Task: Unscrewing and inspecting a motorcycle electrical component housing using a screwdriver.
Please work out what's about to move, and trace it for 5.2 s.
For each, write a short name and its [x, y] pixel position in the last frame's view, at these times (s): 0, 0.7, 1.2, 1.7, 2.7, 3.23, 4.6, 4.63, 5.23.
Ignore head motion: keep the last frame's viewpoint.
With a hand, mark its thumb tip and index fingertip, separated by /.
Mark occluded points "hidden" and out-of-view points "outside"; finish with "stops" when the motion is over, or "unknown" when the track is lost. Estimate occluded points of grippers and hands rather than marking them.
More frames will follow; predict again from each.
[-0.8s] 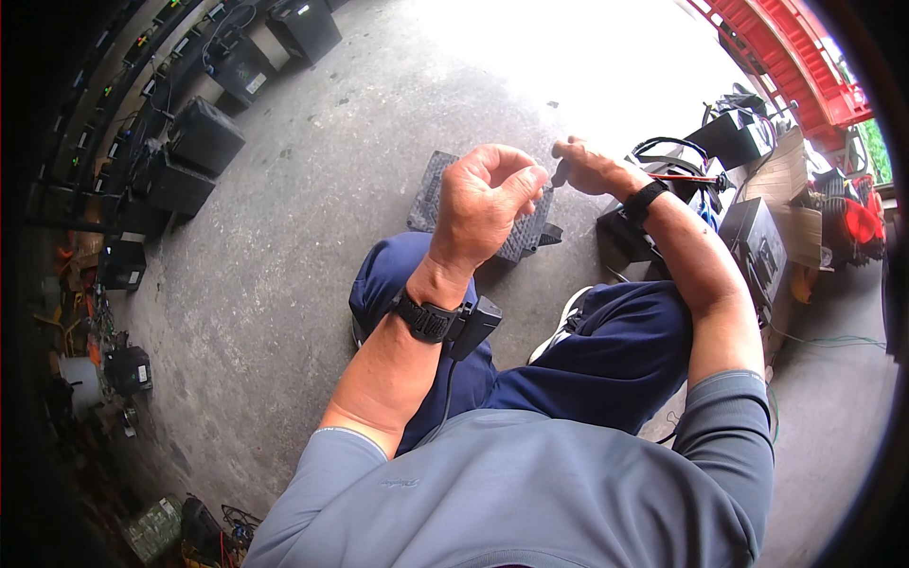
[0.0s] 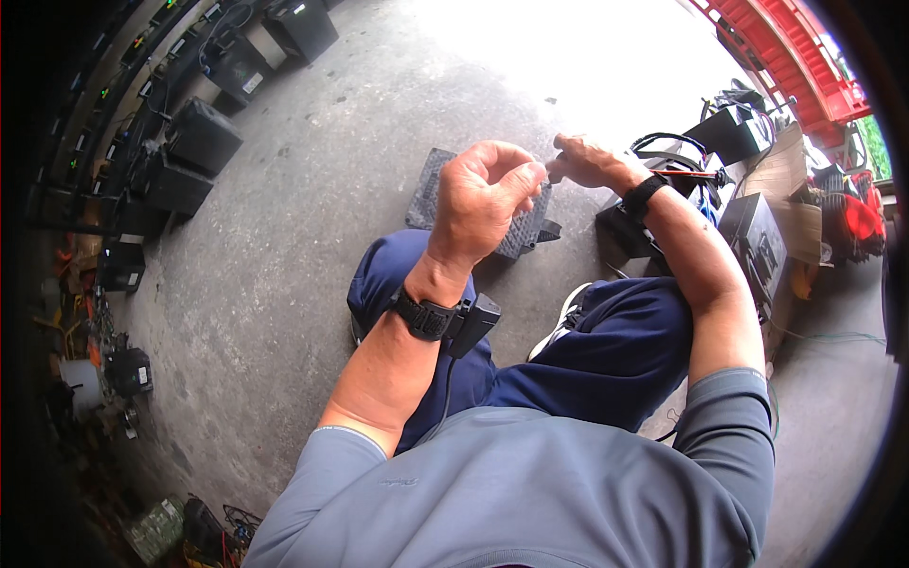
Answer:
black-handled screwdriver with red cap: [557, 169] [558, 167] [559, 169] [563, 155] [571, 64] [553, 75] [768, 277] stops
small screw: hidden hidden hidden hidden [461, 92] [448, 116] hidden hidden hidden
left hand: [540, 168]/[536, 167] [538, 168]/[534, 169] [538, 167]/[534, 164] [538, 167]/[534, 164] [446, 126]/[429, 117] [445, 129]/[443, 119] [502, 155]/[489, 121] [505, 156]/[493, 122] [511, 173]/[509, 155]
right hand: [562, 167]/[556, 147] [565, 170]/[557, 135] [561, 176]/[563, 158] [568, 148]/[571, 135] [631, 48]/[612, 50] [616, 52]/[599, 56] [516, 169]/[509, 164] [517, 171]/[513, 166] [773, 252]/[771, 246]

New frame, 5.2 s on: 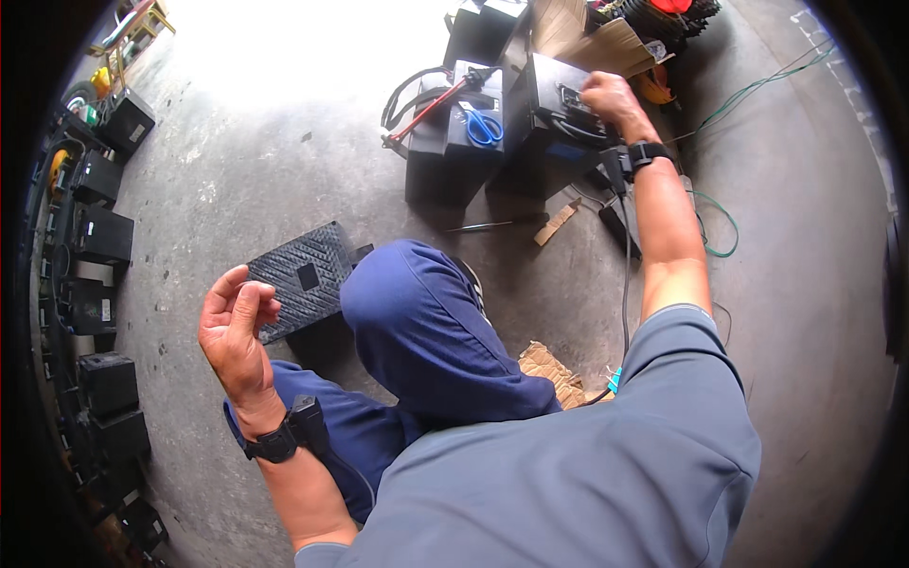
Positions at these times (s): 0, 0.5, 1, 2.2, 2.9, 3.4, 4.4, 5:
black-handled screwdriver with red cap: [575, 129] [575, 129] [512, 84] [217, 359] [240, 340] [245, 339] [240, 342] [247, 343]
left hand: [245, 285]/[240, 267] [256, 280]/[254, 268] [245, 278]/[241, 263] [221, 359]/[208, 351] [245, 356]/[222, 338] [243, 347]/[234, 337] [223, 334]/[223, 343] [260, 307]/[264, 310]
right hand: [584, 96]/[579, 91] [590, 102]/[585, 96] [473, 17]/[472, 25] [199, 275]/[197, 257] [198, 281]/[200, 267] [210, 290]/[210, 281] [225, 314]/[220, 301] [245, 347]/[238, 332]

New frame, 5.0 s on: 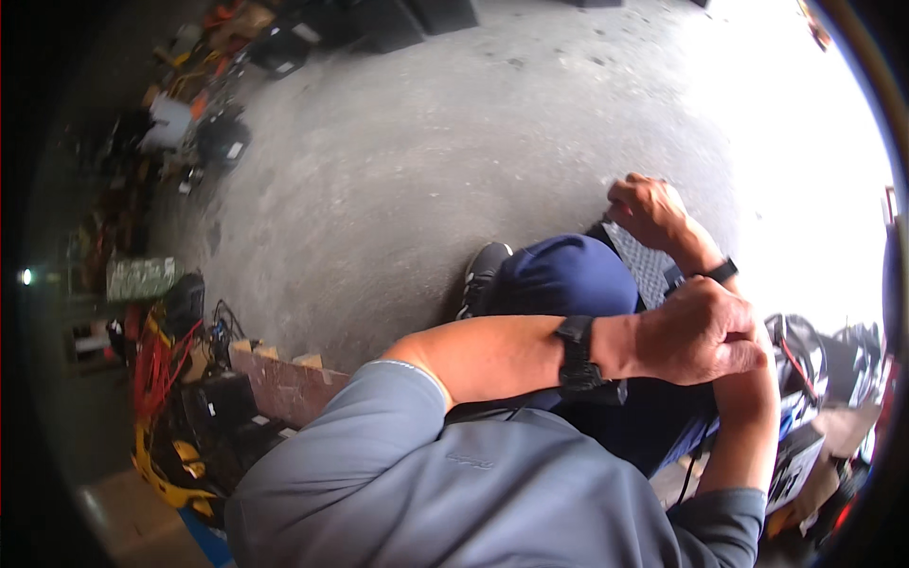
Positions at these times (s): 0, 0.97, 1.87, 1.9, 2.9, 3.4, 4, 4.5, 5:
right hand: [610, 213]/[623, 202] [620, 215]/[622, 204] [614, 212]/[621, 203] [613, 212]/[620, 203] [627, 214]/[613, 197] [629, 216]/[618, 201] [625, 214]/[614, 199] [619, 213]/[608, 199] [608, 211]/[601, 197]

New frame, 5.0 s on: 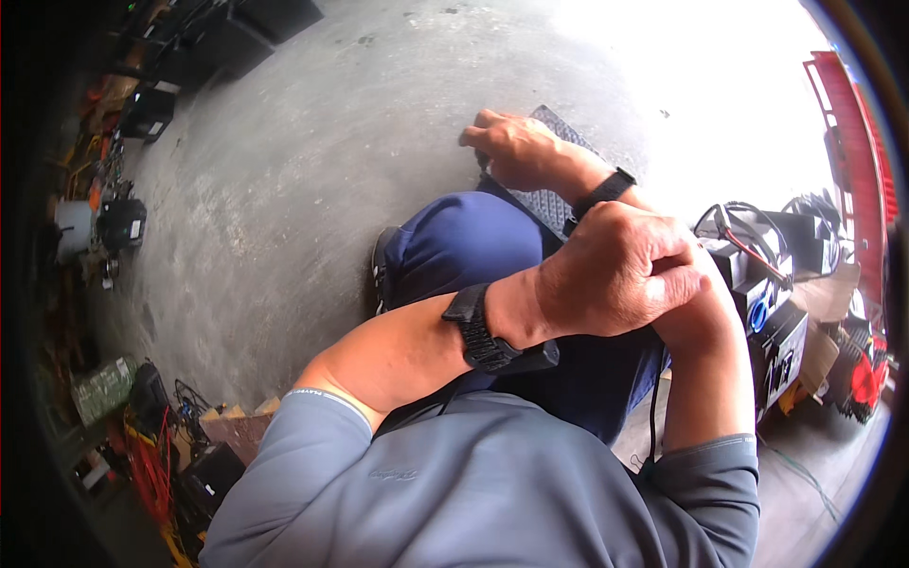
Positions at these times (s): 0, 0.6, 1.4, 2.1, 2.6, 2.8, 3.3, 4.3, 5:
left hand: [695, 277]/[688, 267] [690, 369]/[666, 348] [682, 374]/[663, 347] [684, 370]/[663, 345] [684, 370]/[665, 343] [684, 371]/[666, 343] [684, 372]/[666, 346] [682, 364]/[668, 343] [684, 362]/[663, 340]
right hand: [486, 158]/[474, 147] [473, 164]/[479, 150] [483, 158]/[474, 146] [481, 152]/[461, 143] [479, 160]/[467, 138] [468, 143]/[473, 128] [491, 106]/[498, 105] [468, 158]/[469, 136] [485, 159]/[481, 142]

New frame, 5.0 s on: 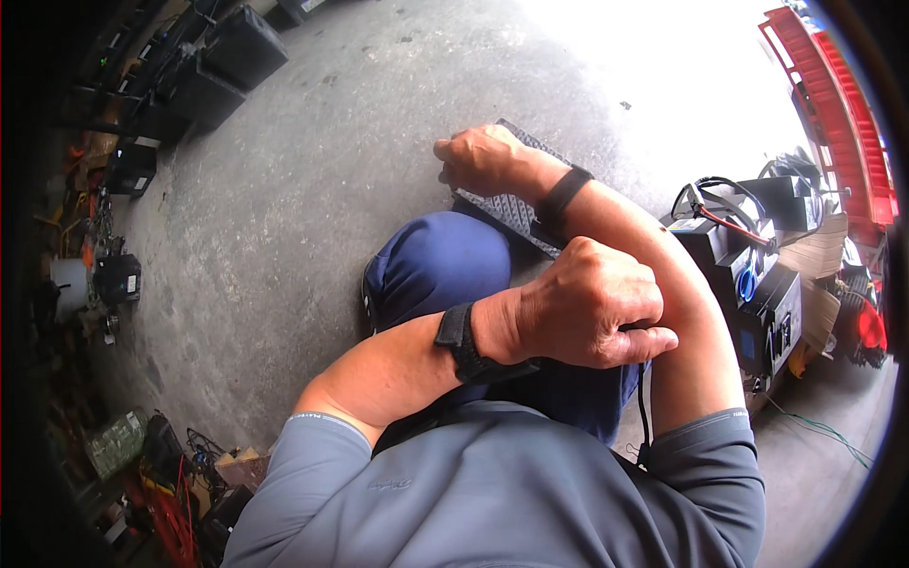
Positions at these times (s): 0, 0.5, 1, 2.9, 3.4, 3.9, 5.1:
black-handled screwdriver with red cap: [450, 176] [447, 174] [449, 171] [449, 175] hidden hidden [458, 146]
right hand: [452, 179]/[446, 164] [443, 169]/[436, 158] [447, 166]/[443, 159] [449, 173]/[442, 165] [453, 177]/[446, 164] [449, 173]/[447, 166] [468, 134]/[466, 119]

